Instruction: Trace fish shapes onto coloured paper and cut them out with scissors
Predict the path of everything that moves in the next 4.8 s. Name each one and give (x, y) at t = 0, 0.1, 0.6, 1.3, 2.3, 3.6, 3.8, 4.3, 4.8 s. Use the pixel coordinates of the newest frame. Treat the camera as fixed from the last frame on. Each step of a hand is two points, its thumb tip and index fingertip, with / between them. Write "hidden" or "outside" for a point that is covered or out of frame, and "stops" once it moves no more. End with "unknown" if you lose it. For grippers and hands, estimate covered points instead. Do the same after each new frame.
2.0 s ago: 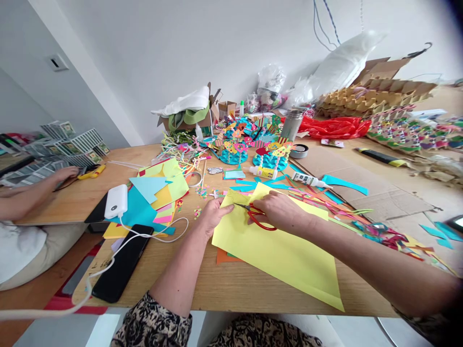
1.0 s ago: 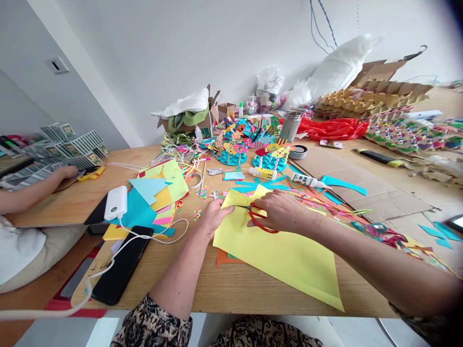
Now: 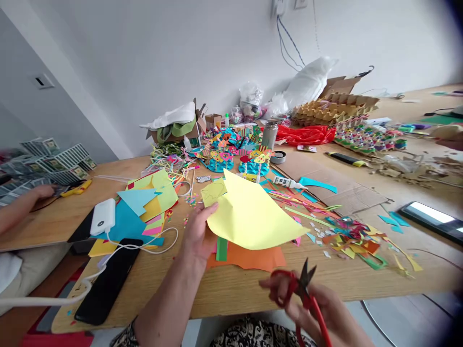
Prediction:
red-handled scissors: (302, 292) (314, 271) (296, 225) (290, 323) (279, 306) (278, 304) (275, 302) stops
large yellow paper sheet: (250, 214) (252, 217) (250, 228) (251, 228) (254, 228) (256, 231) stops
left hand: (222, 206)/(223, 196) (223, 214)/(222, 203) (230, 246)/(229, 239) (254, 257)/(249, 246) (258, 259)/(255, 249) (263, 265)/(258, 255) (261, 264)/(257, 255) (261, 266)/(258, 257) (259, 261)/(253, 254)
right hand: (288, 292)/(282, 296) (295, 270)/(286, 274) (276, 230)/(284, 230) (271, 313)/outside (264, 283)/(268, 325) (258, 283)/(269, 322) (256, 283)/(268, 320) (257, 281)/(272, 324) (255, 283)/(271, 325)

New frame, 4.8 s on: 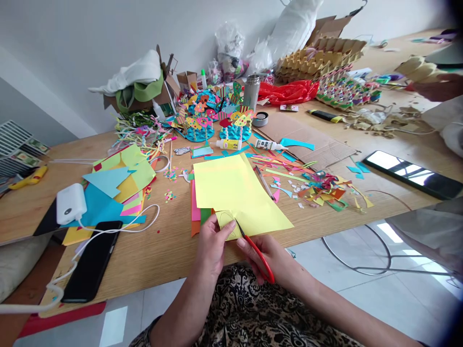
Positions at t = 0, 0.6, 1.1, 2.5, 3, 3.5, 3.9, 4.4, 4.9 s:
red-handled scissors: (253, 250) (254, 249) (256, 253) (257, 248) (276, 262) (267, 241) (263, 237) (262, 238) (302, 209)
left hand: (239, 221)/(234, 215) (239, 224)/(235, 215) (229, 206)/(230, 211) (235, 205)/(236, 202) (233, 204)/(233, 200) (234, 205)/(234, 201) (236, 205)/(236, 201) (236, 206)/(236, 202) (235, 203)/(233, 206)
right hand: (236, 240)/(251, 268) (236, 240)/(250, 267) (236, 244)/(254, 268) (239, 241)/(255, 264) (252, 264)/(274, 280) (245, 240)/(267, 263) (241, 234)/(262, 259) (241, 236)/(261, 258) (274, 205)/(286, 224)

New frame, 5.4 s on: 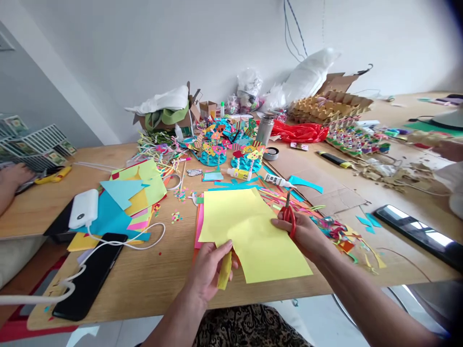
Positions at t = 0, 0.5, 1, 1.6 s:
red-handled scissors: (288, 214) (297, 231) (297, 241) (237, 213)
small yellow paper piece with traced fish: (225, 270) (177, 288) (204, 232) (216, 220)
left hand: (235, 241)/(232, 251) (198, 257)/(196, 247) (204, 224)/(200, 209) (220, 215)/(215, 210)
right hand: (272, 221)/(280, 222) (274, 228)/(281, 232) (271, 239)/(281, 242) (222, 219)/(230, 217)

